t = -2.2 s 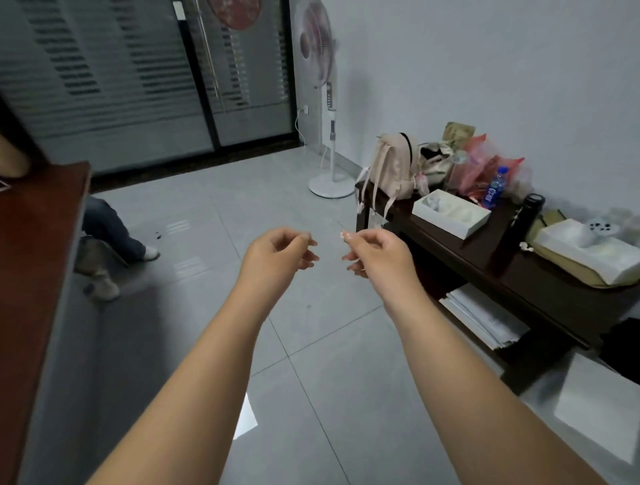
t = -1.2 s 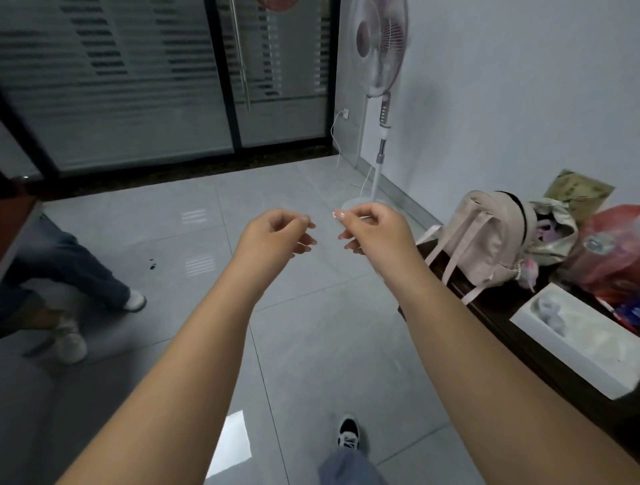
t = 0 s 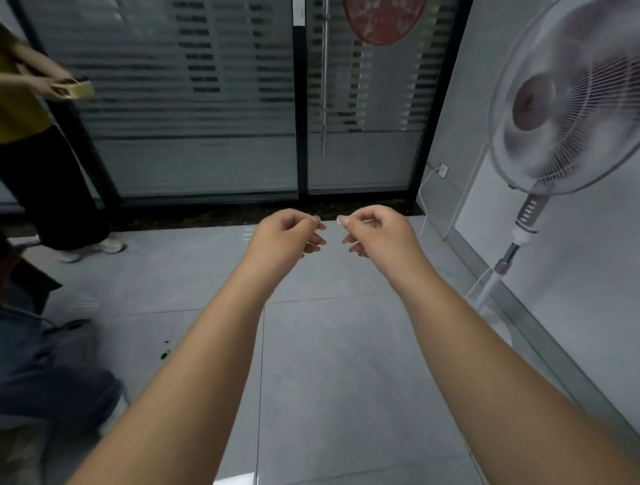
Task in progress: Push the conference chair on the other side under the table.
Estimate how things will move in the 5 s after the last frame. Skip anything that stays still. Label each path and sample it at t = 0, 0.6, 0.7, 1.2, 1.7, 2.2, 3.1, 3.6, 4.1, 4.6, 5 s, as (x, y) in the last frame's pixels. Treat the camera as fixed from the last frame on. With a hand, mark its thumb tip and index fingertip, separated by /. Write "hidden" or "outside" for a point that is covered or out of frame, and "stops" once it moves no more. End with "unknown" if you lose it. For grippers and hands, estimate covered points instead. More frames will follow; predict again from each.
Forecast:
left hand: (313, 212)/(326, 221) (311, 139)/(319, 142) (323, 134)/(331, 135) (350, 119)/(355, 121) (319, 101)/(323, 100) (288, 94)/(292, 95) (221, 90)/(224, 90) (162, 94)/(167, 92) (87, 104)/(90, 100) (3, 112)/(6, 108) outside
right hand: (338, 209)/(342, 217) (332, 143)/(335, 146) (345, 137)/(348, 140) (359, 111)/(360, 113) (327, 97)/(329, 98) (299, 95)/(302, 95) (231, 88)/(233, 88) (170, 92)/(172, 93) (89, 96)/(92, 95) (12, 105)/(15, 103) outside

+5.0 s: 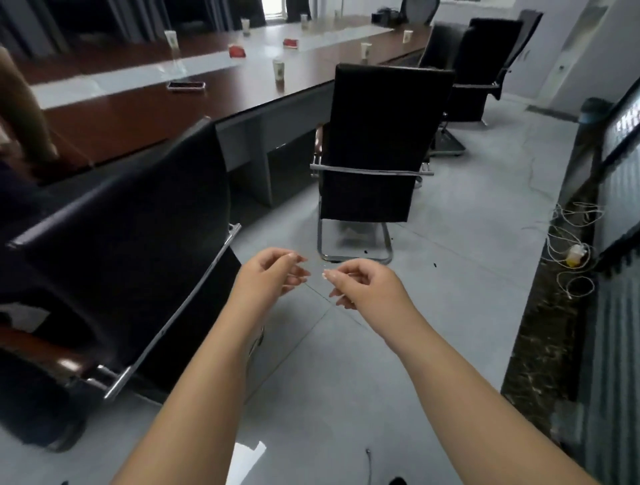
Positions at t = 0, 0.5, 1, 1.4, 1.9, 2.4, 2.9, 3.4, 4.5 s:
black conference chair with wooden armrests: (140, 290) (140, 290) (140, 290) (140, 290) (140, 290) (140, 290) (140, 290) (146, 290) (104, 282)
left hand: (292, 255)/(306, 257) (221, 204)/(237, 200) (102, 297)/(128, 283) outside outside outside outside outside outside
right hand: (321, 268)/(327, 275) (257, 194)/(262, 196) (140, 271)/(151, 275) outside outside outside outside outside/(2, 344) outside

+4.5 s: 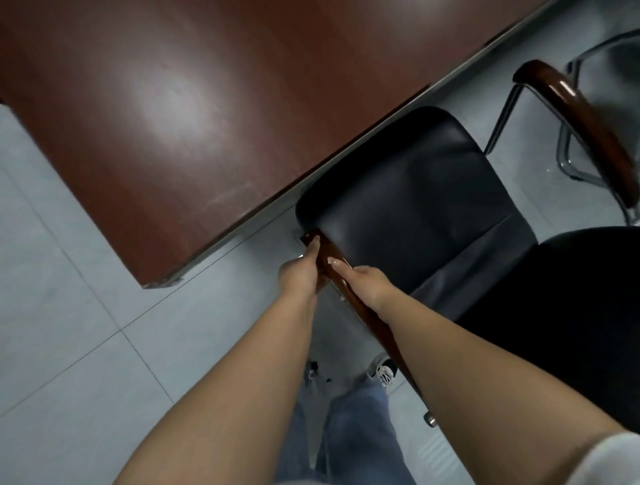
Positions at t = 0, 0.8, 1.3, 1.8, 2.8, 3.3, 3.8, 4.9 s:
black conference chair with wooden armrests: (475, 250) (527, 283) (527, 283) (527, 283) (527, 283) (527, 283) (527, 283) (578, 248)
left hand: (319, 237)/(322, 257) (386, 276)/(406, 291) outside outside outside outside (634, 155)/(614, 174) outside
right hand: (328, 257)/(334, 287) (452, 281)/(424, 301) outside outside outside outside outside (633, 138)/(622, 158)

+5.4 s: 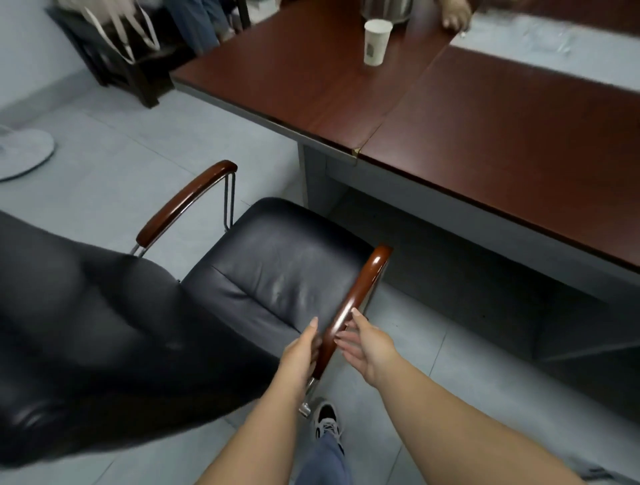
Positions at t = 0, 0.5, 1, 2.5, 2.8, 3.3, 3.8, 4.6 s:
black conference chair with wooden armrests: (225, 305) (225, 305) (225, 305) (215, 295) (217, 304) (231, 306) (245, 319) (247, 309)
left hand: (320, 318)/(327, 330) (408, 441)/(430, 465) outside outside outside outside outside outside
right hand: (350, 309)/(342, 324) (442, 438)/(422, 462) outside outside/(12, 297) outside outside outside/(6, 419) outside

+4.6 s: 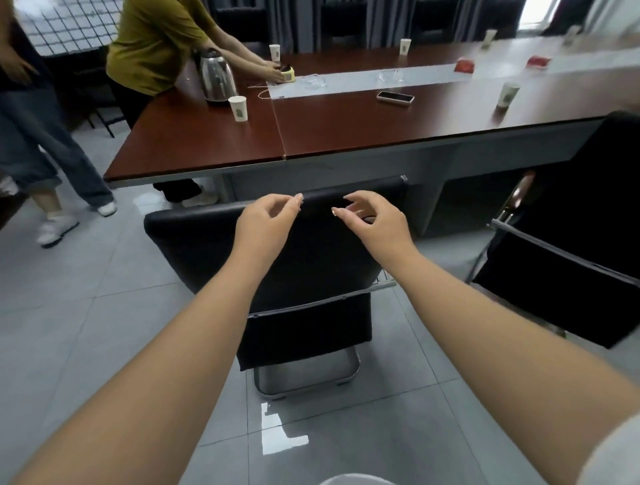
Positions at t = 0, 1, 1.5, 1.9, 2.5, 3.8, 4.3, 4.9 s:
black conference chair with wooden armrests: (570, 245) (570, 245) (570, 245) (570, 245) (570, 245) (572, 237) (559, 228) (539, 237)
left hand: (298, 191)/(303, 199) (519, 223)/(525, 243) (506, 192)/(511, 205) (472, 148)/(477, 158) (480, 122)/(481, 131) (530, 177)/(523, 185) (500, 180)/(497, 186) (461, 200)/(458, 209)
right hand: (334, 210)/(341, 198) (551, 228)/(543, 248) (530, 200)/(520, 217) (492, 157)/(489, 169) (490, 127)/(486, 136) (523, 180)/(516, 190) (495, 185)/(487, 203) (466, 207)/(461, 225)

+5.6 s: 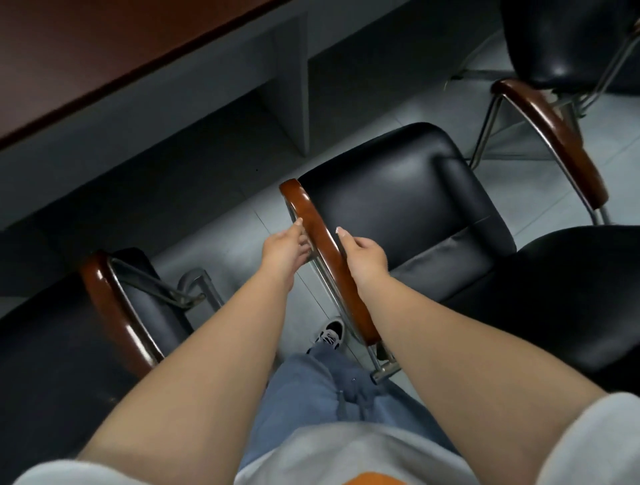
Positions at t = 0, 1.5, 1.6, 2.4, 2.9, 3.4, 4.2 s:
black conference chair with wooden armrests: (470, 265) (470, 265) (470, 265) (470, 265) (470, 265) (470, 265) (455, 244)
left hand: (299, 219)/(305, 229) outside outside outside outside (618, 98)/(630, 100) (518, 92)/(506, 110)
right hand: (339, 225)/(336, 244) outside outside outside outside (614, 52)/(623, 62) (507, 97)/(507, 111)

